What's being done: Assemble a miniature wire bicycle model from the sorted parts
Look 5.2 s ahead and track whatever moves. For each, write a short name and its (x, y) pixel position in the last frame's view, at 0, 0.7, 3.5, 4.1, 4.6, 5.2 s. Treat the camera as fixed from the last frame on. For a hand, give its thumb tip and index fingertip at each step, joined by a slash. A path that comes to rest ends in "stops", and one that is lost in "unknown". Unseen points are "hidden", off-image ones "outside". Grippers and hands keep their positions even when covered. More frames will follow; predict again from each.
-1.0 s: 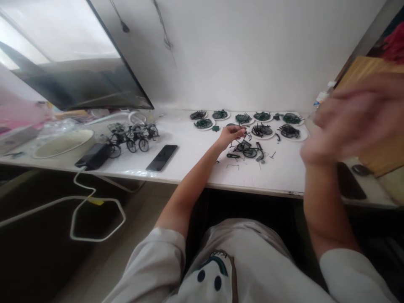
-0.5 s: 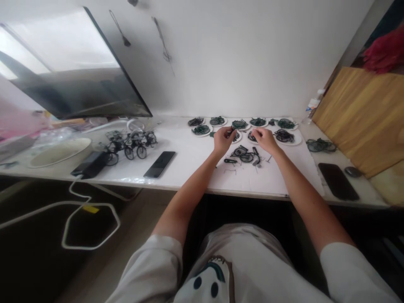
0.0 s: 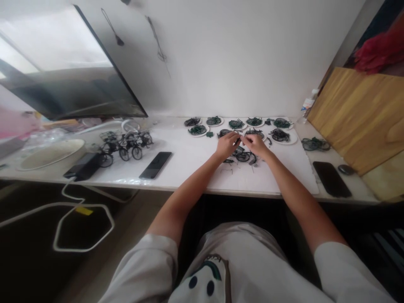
dark green miniature bicycle frame: (239, 139) (238, 135) (233, 137) (234, 138) (232, 134) (230, 131)
miniature black spoked wheel: (239, 152) (239, 152) (239, 152) (236, 150) (238, 149) (241, 138)
left hand: (239, 139)/(242, 137) (235, 138)/(239, 133) (235, 141)/(231, 143) (237, 143)/(233, 144) (237, 141)/(232, 142) (235, 132)/(233, 134)
right hand: (239, 137)/(245, 145) (240, 138)/(242, 141) (236, 153)/(240, 148) (236, 153)/(241, 148) (237, 152)/(243, 147) (243, 135)/(247, 139)

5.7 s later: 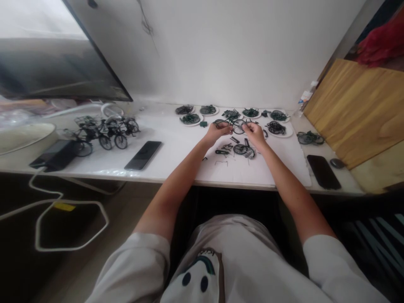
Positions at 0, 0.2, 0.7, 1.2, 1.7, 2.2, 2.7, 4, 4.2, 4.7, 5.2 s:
miniature black spoked wheel: (239, 127) (240, 127) (239, 127) (237, 126) (230, 123) stops
right hand: (241, 123)/(244, 129) (241, 123)/(244, 129) (241, 123)/(244, 130) (241, 125)/(242, 129) (231, 144)/(233, 143) (232, 147)/(234, 145) (230, 155)/(231, 154) (233, 148)/(235, 148) (232, 153)/(234, 152) (230, 152)/(233, 152) (234, 134)/(236, 138)

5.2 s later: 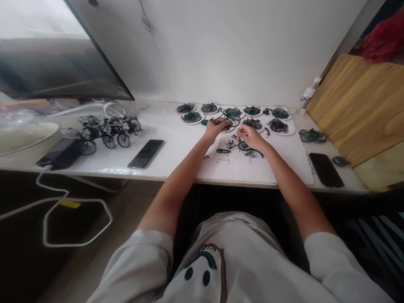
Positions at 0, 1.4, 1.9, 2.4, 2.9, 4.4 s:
miniature black spoked wheel: (234, 121) (239, 126) stops
left hand: (231, 121)/(227, 123) (235, 126)/(232, 128) (236, 126)/(232, 129) (235, 126)/(232, 129) (236, 126)/(232, 129) (238, 129)/(234, 132)

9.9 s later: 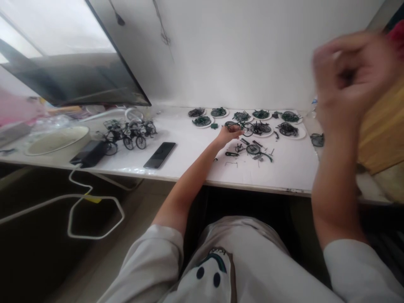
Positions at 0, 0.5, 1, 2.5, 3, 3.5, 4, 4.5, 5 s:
right hand: (305, 65)/(301, 66) (252, 127)/(255, 124) (249, 132)/(253, 134) (252, 127)/(257, 134) (252, 127)/(256, 134) (253, 136)/(253, 133) (258, 139)/(260, 136) (263, 150)/(267, 147) (236, 154)/(240, 153)

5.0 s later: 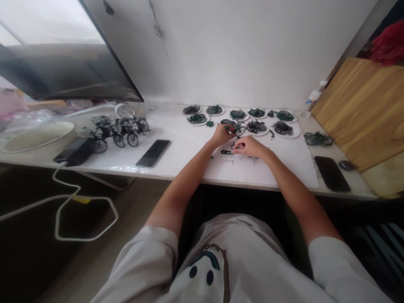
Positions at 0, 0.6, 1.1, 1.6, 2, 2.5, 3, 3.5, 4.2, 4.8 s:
left hand: (236, 135)/(232, 134) (237, 135)/(233, 133) (237, 134)/(233, 133) (239, 133)/(233, 132) (239, 129)/(235, 128) (241, 132)/(238, 131) (242, 133)/(238, 132) stops
right hand: (232, 152)/(236, 152) (230, 158)/(231, 158) (232, 158)/(231, 158) (234, 145)/(234, 147) (248, 126)/(248, 129) (248, 126)/(248, 129) (248, 127)/(248, 129) (247, 127)/(248, 129) (245, 128)/(248, 132) (246, 125)/(247, 136)

